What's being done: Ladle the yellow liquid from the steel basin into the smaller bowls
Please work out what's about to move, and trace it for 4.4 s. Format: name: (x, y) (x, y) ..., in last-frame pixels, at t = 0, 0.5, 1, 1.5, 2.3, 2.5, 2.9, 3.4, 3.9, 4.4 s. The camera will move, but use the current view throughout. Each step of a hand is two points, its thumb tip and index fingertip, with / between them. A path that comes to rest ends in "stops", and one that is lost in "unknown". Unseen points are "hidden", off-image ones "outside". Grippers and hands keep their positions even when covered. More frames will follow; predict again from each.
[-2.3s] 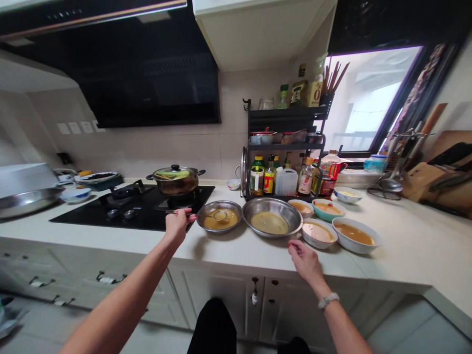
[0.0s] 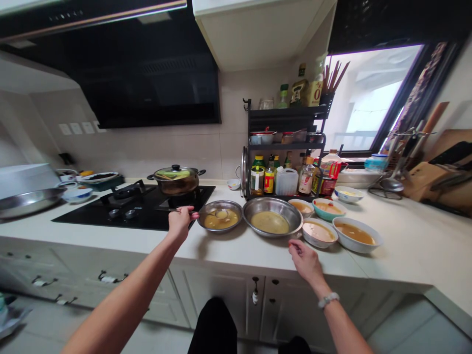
steel ladle: (208, 214) (235, 204) (242, 203) (203, 217) (208, 213) (216, 209) (246, 210) (219, 201) (207, 217) (209, 215)
left hand: (189, 210)/(192, 208) (218, 198)/(223, 197) (232, 210)/(238, 209) (195, 214)/(199, 215) (190, 210)/(194, 208) (198, 203)/(203, 201) (234, 203)/(240, 204) (206, 200)/(211, 200) (197, 214)/(201, 213) (191, 210)/(195, 208)

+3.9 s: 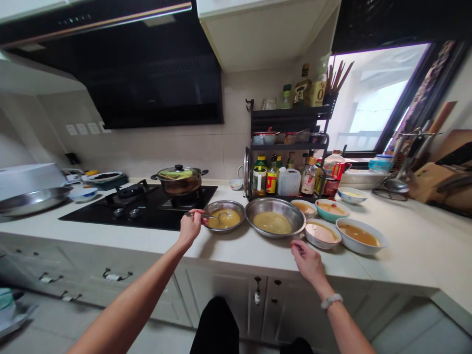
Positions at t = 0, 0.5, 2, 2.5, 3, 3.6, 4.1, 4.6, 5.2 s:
steel ladle: (209, 216) (212, 214) (209, 216) (209, 215) (218, 208) (256, 215) (211, 213) (206, 218) (212, 213)
left hand: (200, 214)/(204, 213) (194, 210)/(198, 208) (200, 213)/(205, 214) (193, 212)/(197, 210) (200, 203)/(205, 201) (252, 221)/(257, 222) (202, 210)/(206, 211) (190, 213)/(194, 211) (193, 208)/(197, 206)

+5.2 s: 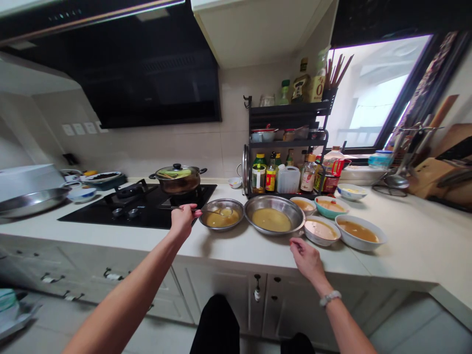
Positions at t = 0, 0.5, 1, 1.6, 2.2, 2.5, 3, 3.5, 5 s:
steel ladle: (211, 211) (242, 205) (222, 201) (208, 214) (216, 206) (237, 204) (233, 201) (209, 215) (247, 206)
left hand: (192, 207)/(196, 205) (231, 200)/(236, 200) (209, 199)/(215, 200) (195, 209)/(200, 208) (200, 201)/(205, 199) (222, 197)/(227, 198) (223, 204)/(228, 204) (195, 212)/(200, 211) (236, 209)/(241, 209)

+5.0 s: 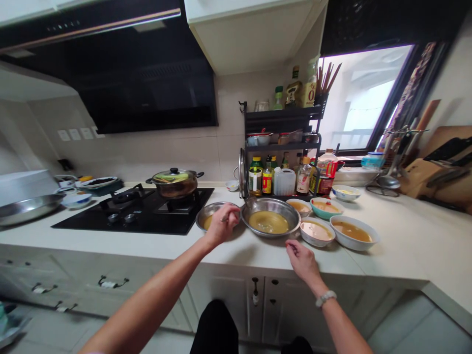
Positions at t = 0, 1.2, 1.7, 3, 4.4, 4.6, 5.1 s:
steel ladle: (243, 208) (210, 213) (239, 208) (203, 217) (215, 205) (202, 216) (206, 218)
left hand: (232, 212)/(237, 212) (192, 209)/(197, 207) (226, 203)/(232, 203) (187, 215)/(191, 213) (206, 204)/(211, 205) (196, 212)/(200, 213) (190, 214)/(195, 212)

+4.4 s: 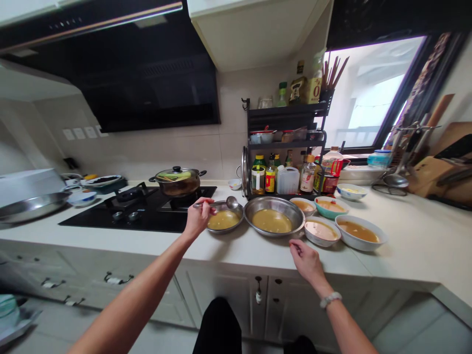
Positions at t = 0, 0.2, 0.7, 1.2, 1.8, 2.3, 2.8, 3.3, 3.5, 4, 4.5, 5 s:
steel ladle: (218, 204) (206, 215) (209, 217) (214, 210) (251, 214) (209, 212) (213, 217) (212, 214) (217, 210) (250, 211) (217, 206) (213, 217)
left hand: (209, 203)/(214, 204) (199, 211)/(203, 212) (193, 213)/(198, 211) (197, 204)/(202, 203) (246, 216)/(251, 216) (201, 209)/(205, 210) (197, 213)/(202, 212) (195, 210)/(199, 208) (200, 205)/(205, 203) (242, 208)/(247, 209) (207, 204)/(211, 205) (200, 214)/(204, 213)

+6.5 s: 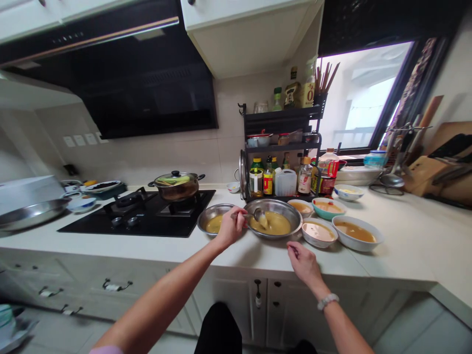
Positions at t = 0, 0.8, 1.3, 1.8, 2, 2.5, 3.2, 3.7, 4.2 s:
steel ladle: (249, 214) (208, 217) (211, 220) (208, 219) (211, 217) (233, 209) (229, 207) (203, 220) (206, 221)
left hand: (242, 214)/(247, 214) (201, 214)/(206, 215) (196, 215)/(201, 213) (192, 216)/(197, 214) (194, 213)/(198, 211) (214, 203)/(218, 202) (218, 207)/(222, 207) (196, 217)/(200, 218) (191, 219)/(195, 217)

